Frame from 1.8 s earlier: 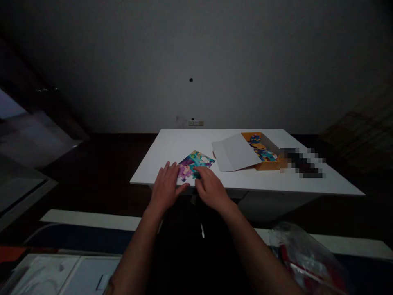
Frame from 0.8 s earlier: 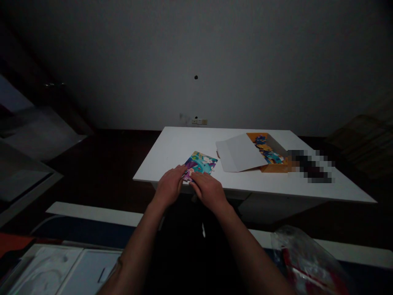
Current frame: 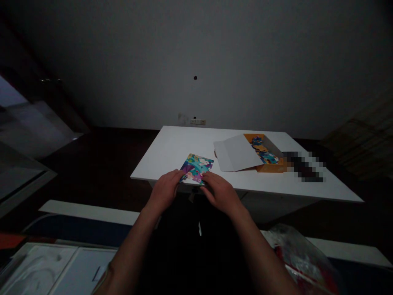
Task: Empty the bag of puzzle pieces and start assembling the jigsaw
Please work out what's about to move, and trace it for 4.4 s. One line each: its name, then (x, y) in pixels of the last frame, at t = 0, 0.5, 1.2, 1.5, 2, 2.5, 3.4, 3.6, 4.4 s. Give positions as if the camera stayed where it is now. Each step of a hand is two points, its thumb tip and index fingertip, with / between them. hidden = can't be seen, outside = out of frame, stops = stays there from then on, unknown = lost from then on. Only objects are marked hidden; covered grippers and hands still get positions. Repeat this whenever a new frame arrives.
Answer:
teal and purple jigsaw puzzle: (196, 169) (199, 167) (198, 169) (199, 167) (200, 174) (197, 172) (196, 173) (194, 171) (188, 172)
left hand: (178, 182)/(185, 173) (192, 177)/(194, 168) (193, 180)/(194, 174) (192, 171)/(192, 168) (192, 168)/(193, 165) (192, 174)/(195, 166) (189, 174)/(192, 165) (188, 174)/(192, 165) (182, 164)/(184, 161)
right hand: (204, 187)/(198, 179) (208, 178)/(202, 173) (208, 175)/(203, 170) (208, 178)/(201, 173) (208, 186)/(203, 181) (215, 170)/(212, 167) (215, 188)/(209, 179) (228, 178)/(220, 172) (185, 187)/(186, 166)

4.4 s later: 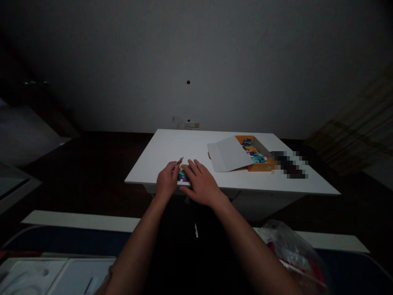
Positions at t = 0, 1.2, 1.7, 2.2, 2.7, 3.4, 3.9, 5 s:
teal and purple jigsaw puzzle: (183, 174) (189, 173) (191, 174) (192, 177) (191, 175) (192, 180) (202, 172) hidden
left hand: (177, 166)/(179, 163) (240, 186)/(237, 169) (195, 187)/(195, 172) (189, 188)/(193, 174) (183, 176)/(186, 173) (186, 187)/(190, 176) (186, 175)/(190, 173) unknown

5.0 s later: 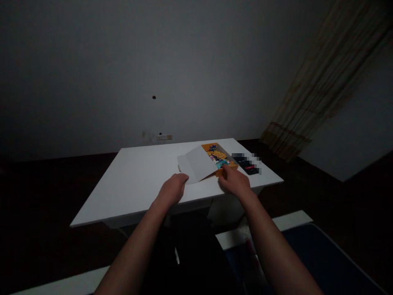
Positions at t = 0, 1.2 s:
orange cardboard puzzle box: (216, 161) (200, 178)
right hand: (222, 175)/(222, 170) (206, 187)/(214, 191)

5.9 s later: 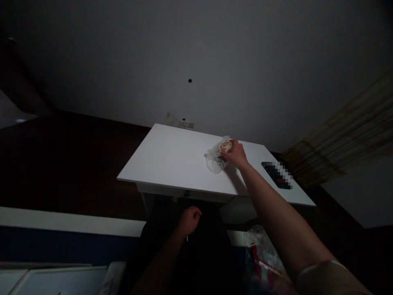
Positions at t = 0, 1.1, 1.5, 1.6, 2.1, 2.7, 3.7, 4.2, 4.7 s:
clear plastic bag: (218, 155) (229, 148) (232, 147) (233, 146) (232, 143) (232, 134) (262, 129) (279, 142) (337, 237)
pile of teal-backed puzzle pieces: (223, 151) (228, 152) (226, 156) (226, 156) (223, 158) (219, 160) stops
right hand: (222, 152)/(228, 143) (240, 136)/(237, 136) (242, 133)/(240, 134) (241, 133)/(239, 135) (241, 130)/(238, 132) (238, 120)/(236, 120) (279, 119)/(281, 116) (310, 138)/(317, 140) (325, 202)/(340, 203)

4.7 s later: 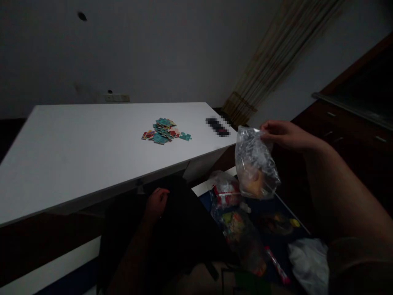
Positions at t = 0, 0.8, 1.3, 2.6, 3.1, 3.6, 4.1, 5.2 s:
clear plastic bag: (255, 162) (243, 227) (232, 207) hidden hidden hidden hidden hidden
pile of teal-backed puzzle pieces: (164, 132) (164, 132) (164, 132) (149, 135) (143, 134) (153, 139) (153, 140) (149, 133)
left hand: (166, 194)/(169, 194) (165, 196)/(169, 196) (180, 162)/(185, 158) (133, 120)/(134, 116) (132, 120)/(127, 109) (148, 149)/(146, 126) (140, 137)/(144, 131) (118, 119)/(116, 112)
right hand: (247, 138)/(255, 135) (245, 212)/(237, 209) (193, 150)/(191, 147) (163, 126)/(157, 124) (149, 142)/(137, 124) (159, 126)/(151, 121) (163, 147)/(149, 133) (162, 114)/(163, 118)

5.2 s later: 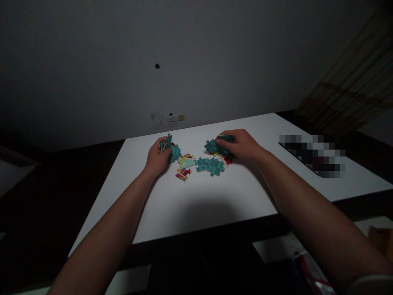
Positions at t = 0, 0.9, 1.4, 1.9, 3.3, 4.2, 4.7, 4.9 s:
pile of teal-backed puzzle pieces: (200, 161) (202, 162) (199, 161) (218, 152) (223, 149) (224, 146) stops
left hand: (172, 148)/(171, 140) (182, 158)/(188, 151) (192, 172)/(189, 150) (211, 158)/(207, 143) (212, 145)/(216, 141) (206, 132)/(208, 132) (198, 127)/(198, 129) (196, 128)/(197, 129)
right hand: (216, 141)/(217, 144) (217, 152)/(213, 146) (204, 176)/(194, 156) (222, 145)/(220, 137) unknown

